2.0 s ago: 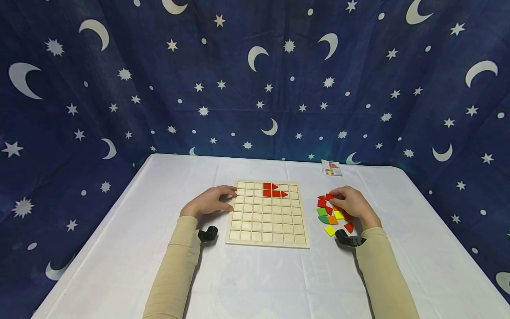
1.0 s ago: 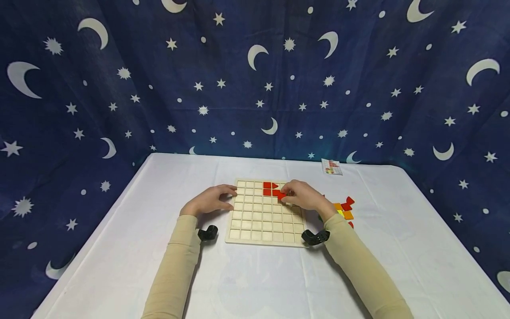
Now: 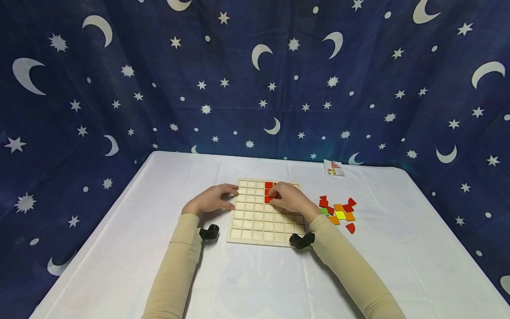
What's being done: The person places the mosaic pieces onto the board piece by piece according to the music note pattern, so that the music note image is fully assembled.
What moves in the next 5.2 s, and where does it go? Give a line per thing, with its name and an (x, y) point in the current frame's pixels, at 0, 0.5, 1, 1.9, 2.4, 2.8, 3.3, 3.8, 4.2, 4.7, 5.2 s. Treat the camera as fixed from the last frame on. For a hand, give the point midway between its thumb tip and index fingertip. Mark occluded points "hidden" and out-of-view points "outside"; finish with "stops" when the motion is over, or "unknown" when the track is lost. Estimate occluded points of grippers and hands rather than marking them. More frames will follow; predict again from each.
red square tile: (324, 204) (324, 204) (324, 204) (324, 204) (323, 203) (321, 202) (321, 201) (320, 201) (320, 200) (317, 197) (293, 199)
right hand: (271, 201) (289, 192) (329, 194) (327, 203) (326, 204) (325, 204) (323, 203) (322, 202) (322, 202) (318, 199) (294, 201)

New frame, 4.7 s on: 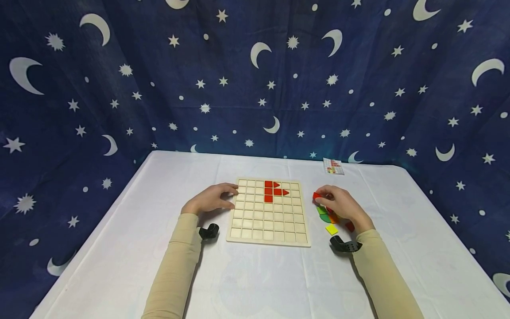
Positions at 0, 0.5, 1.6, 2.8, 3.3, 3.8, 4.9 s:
red square tile: (316, 196) (292, 198) (279, 199) stops
right hand: (317, 198) (293, 200) (280, 201) (309, 192) (346, 191) (353, 206) (348, 203)

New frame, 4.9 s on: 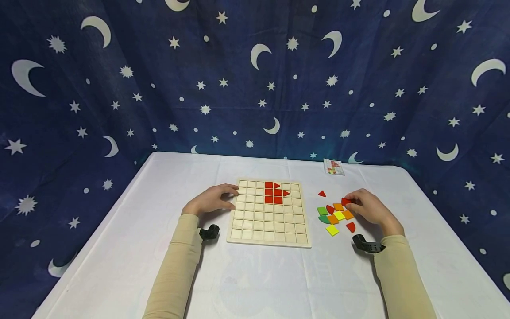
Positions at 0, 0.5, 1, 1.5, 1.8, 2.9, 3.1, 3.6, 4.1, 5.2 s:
red square tile: (346, 201) (327, 190) (296, 193) (289, 201) stops
right hand: (348, 203) (330, 194) (298, 195) (291, 202) (290, 202) (338, 189) (351, 190) (356, 199) (344, 201) (320, 195)

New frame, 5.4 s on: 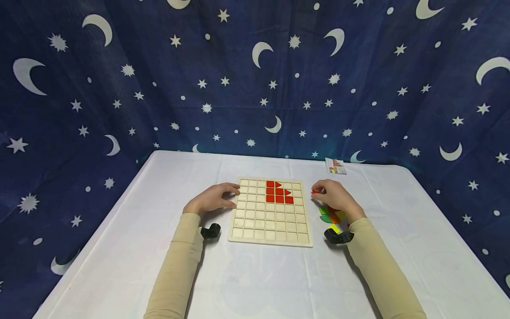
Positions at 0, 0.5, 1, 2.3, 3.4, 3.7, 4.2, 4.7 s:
red triangle tile: (316, 191) (301, 197) (298, 200) stops
orange square tile: (340, 206) (340, 206) (340, 206) (340, 206) (337, 204) (337, 203) (327, 198) (288, 202)
right hand: (314, 195) (300, 202) (300, 201) (335, 194) (341, 207) (338, 205) (329, 200) (290, 204)

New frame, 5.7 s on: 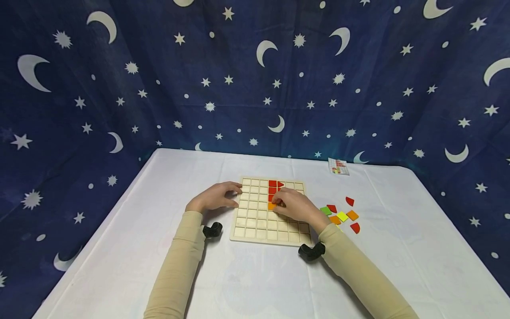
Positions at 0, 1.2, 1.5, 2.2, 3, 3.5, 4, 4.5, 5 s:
right hand: (274, 209) (344, 201) (349, 202) (352, 205) (355, 218) (350, 217) (340, 221) (328, 212) (328, 213)

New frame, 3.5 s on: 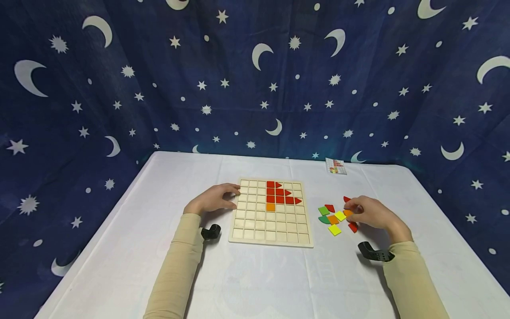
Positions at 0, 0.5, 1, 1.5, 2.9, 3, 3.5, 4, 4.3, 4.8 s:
light green square tile: (324, 211) (324, 211) (323, 212) (324, 212) (277, 217) (274, 217) stops
right hand: (348, 216) (338, 220) (326, 212) (326, 213) (277, 220) (274, 220) (272, 219) (272, 218) (279, 215) (319, 210)

